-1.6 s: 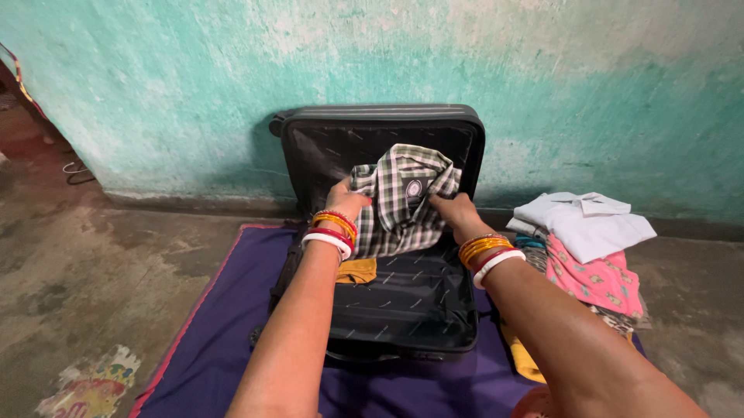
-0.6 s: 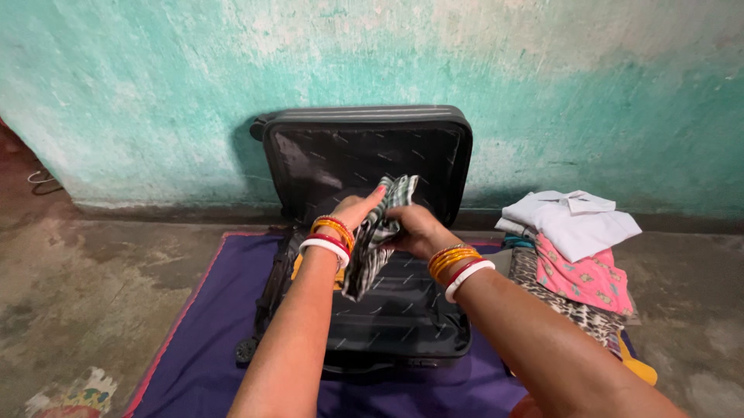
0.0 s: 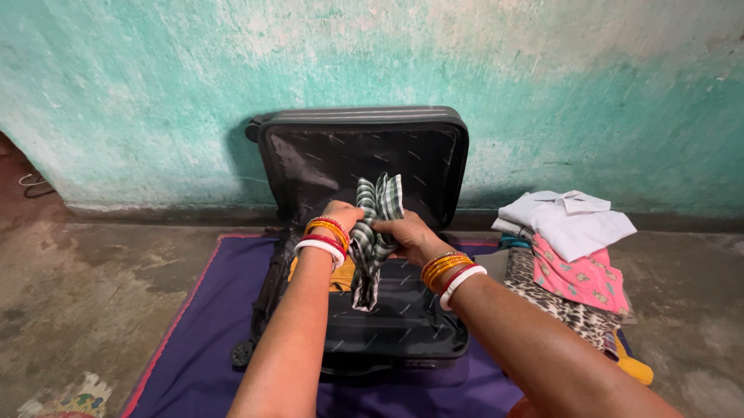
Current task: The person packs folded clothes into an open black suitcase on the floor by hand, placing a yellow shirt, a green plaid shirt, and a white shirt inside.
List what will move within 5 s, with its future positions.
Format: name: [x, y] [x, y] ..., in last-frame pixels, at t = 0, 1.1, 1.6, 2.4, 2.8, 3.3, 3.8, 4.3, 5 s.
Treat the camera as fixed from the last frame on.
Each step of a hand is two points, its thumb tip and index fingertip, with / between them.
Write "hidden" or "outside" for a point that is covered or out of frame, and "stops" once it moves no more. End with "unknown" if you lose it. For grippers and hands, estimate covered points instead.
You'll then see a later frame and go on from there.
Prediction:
green plaid shirt: [372, 232] [381, 224] [387, 211] [389, 234] [371, 220] [386, 216] [394, 209] [391, 200] [391, 184]
left hand: [362, 212]/[360, 216] [358, 208]/[355, 203] [377, 174]/[370, 197] [393, 225]/[391, 185] [337, 194]/[347, 178] [329, 174]/[340, 174] [321, 155]/[339, 168] [363, 202]/[364, 183] [367, 212]/[374, 184]
right hand: [373, 224]/[374, 218] [395, 222]/[390, 206] [363, 224]/[373, 196] [397, 168]/[393, 182] [415, 188]/[410, 186] [426, 190]/[432, 186] [433, 185]/[431, 179] [429, 192]/[436, 199] [410, 156]/[377, 197]

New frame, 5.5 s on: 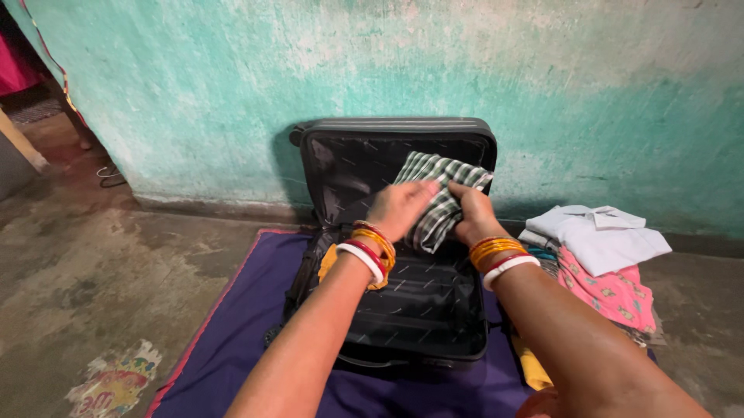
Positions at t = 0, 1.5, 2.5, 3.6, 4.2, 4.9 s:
green plaid shirt: [442, 197] [425, 194] [405, 208] [372, 189] [362, 182] [378, 201]
left hand: [432, 190]/[430, 187] [370, 184]/[369, 203] [367, 192]/[353, 177] [365, 183]/[380, 182] [342, 182]/[362, 179] [341, 186]/[366, 182]
right hand: [451, 183]/[444, 186] [462, 170]/[447, 170] [435, 209]/[423, 182] [394, 172]/[415, 144] [400, 170]/[418, 138] [366, 172]/[375, 139]

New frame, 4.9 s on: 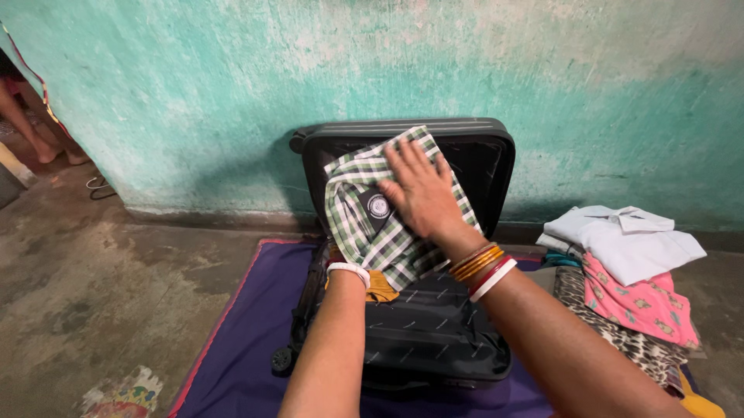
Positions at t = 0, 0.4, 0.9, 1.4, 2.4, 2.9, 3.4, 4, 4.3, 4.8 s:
green plaid shirt: [393, 211] [396, 210] [378, 204] [394, 233] [426, 198] [407, 228] [386, 249] [371, 281] [377, 285] [400, 292]
left hand: [351, 196]/[377, 190] [348, 200]/[378, 194] [345, 193]/[377, 188] [345, 196]/[379, 195] [353, 173]/[390, 176] [377, 220]/[373, 217] [359, 240]/[353, 240] [336, 283]/[339, 274] [343, 286]/[344, 278] [364, 293]/[370, 284]
right hand: [381, 181]/[388, 144] [445, 154]/[464, 132] [409, 187]/[421, 151] [404, 187]/[409, 150] [466, 181]/[459, 182] [441, 222]/[436, 215] [419, 252]/[423, 237] [400, 282]/[397, 270] [407, 287]/[404, 274] [427, 296]/[424, 284]

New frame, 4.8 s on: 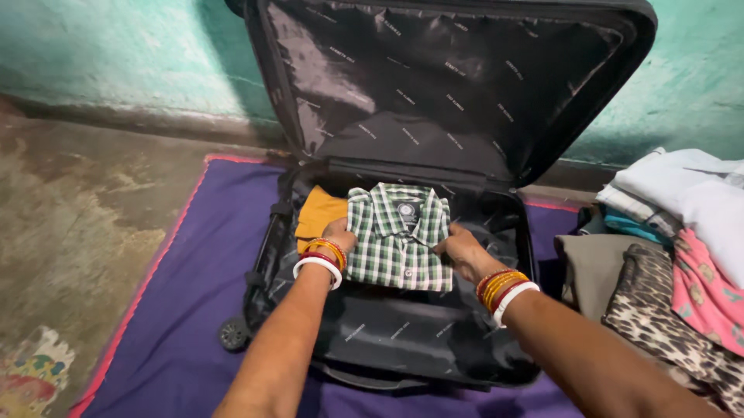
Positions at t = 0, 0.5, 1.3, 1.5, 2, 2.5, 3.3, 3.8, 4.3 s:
green plaid shirt: [399, 239] [413, 242] [432, 242] [449, 241] [463, 243] [477, 240] [476, 236] [480, 238] [502, 253]
left hand: [351, 239]/[359, 225] [363, 239]/[371, 228] [388, 238]/[385, 221] [401, 244]/[403, 219] [427, 254]/[414, 221] [460, 271]/[455, 225] [467, 286]/[463, 236] [461, 277]/[468, 237] [537, 264]/[544, 226]
right hand: [436, 247]/[431, 230] [448, 253]/[447, 236] [473, 248]/[480, 225] [488, 250]/[504, 226] [492, 257]/[514, 224] [472, 267]/[492, 234] [474, 274]/[488, 235] [486, 273]/[489, 248] [550, 263]/[548, 247]

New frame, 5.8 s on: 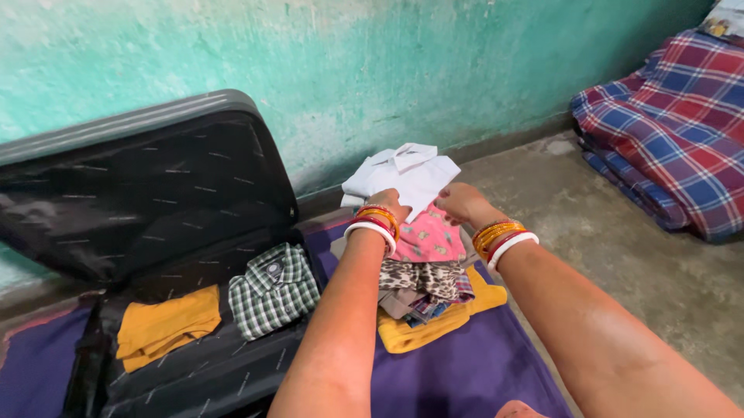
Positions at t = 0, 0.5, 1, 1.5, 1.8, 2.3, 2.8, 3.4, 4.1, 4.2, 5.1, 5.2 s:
white collared shirt: [407, 180] [408, 183] [409, 182] [402, 166] [378, 142] [288, 174] [200, 190] [253, 193] [232, 197] [223, 207] [213, 239] [207, 242]
left hand: [408, 211]/[394, 201] [383, 180]/[376, 192] [371, 189]/[377, 199] [368, 195]/[372, 193] [379, 202]/[380, 200] [222, 174]/[255, 145] [99, 205]/[149, 167] [172, 150]/[225, 177] [190, 186]/[200, 184] [171, 192]/[190, 196] [82, 209]/[111, 210] [61, 222]/[91, 217]
right hand: [436, 204]/[440, 202] [429, 191]/[431, 199] [424, 189]/[428, 193] [418, 152]/[409, 146] [388, 129]/[376, 119] [351, 158]/[332, 155] [291, 172]/[301, 176] [246, 122]/[203, 136] [227, 149]/[180, 164] [202, 153]/[164, 172] [224, 219]/[209, 198] [237, 216]/[223, 197]

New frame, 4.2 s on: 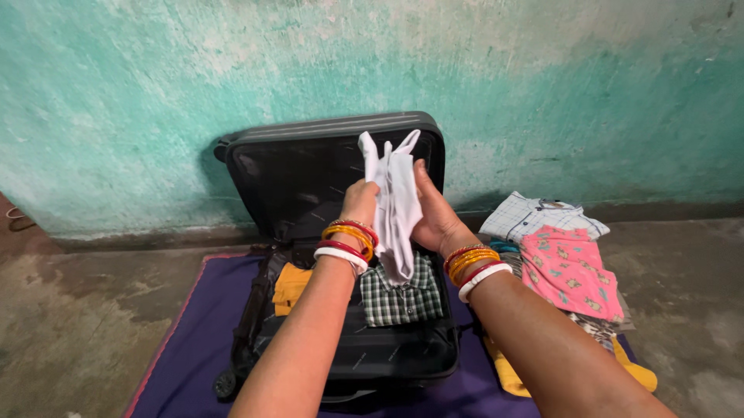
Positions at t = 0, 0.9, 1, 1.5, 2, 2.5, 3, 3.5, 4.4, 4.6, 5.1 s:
white collared shirt: [394, 203] [375, 229] [370, 230] [370, 233] [395, 255] [399, 293] [399, 317] [396, 322] [403, 323] stops
left hand: [375, 183]/[384, 188] [319, 181]/[330, 186] [304, 186]/[316, 188] [298, 185]/[310, 181] [324, 204]/[332, 206] [322, 257]/[329, 261] [322, 306]/[325, 300] [325, 314]/[330, 301] [373, 314]/[373, 287] [376, 312]/[373, 298] [382, 291]/[377, 292]
right hand: [424, 158]/[384, 167] [410, 213]/[399, 194] [419, 213]/[407, 195] [428, 218]/[422, 207] [454, 239]/[452, 234] [458, 268]/[454, 263] [458, 289]/[449, 276] [421, 283]/[421, 275] [390, 308]/[391, 304] [397, 296]/[396, 288] [388, 306]/[391, 296]

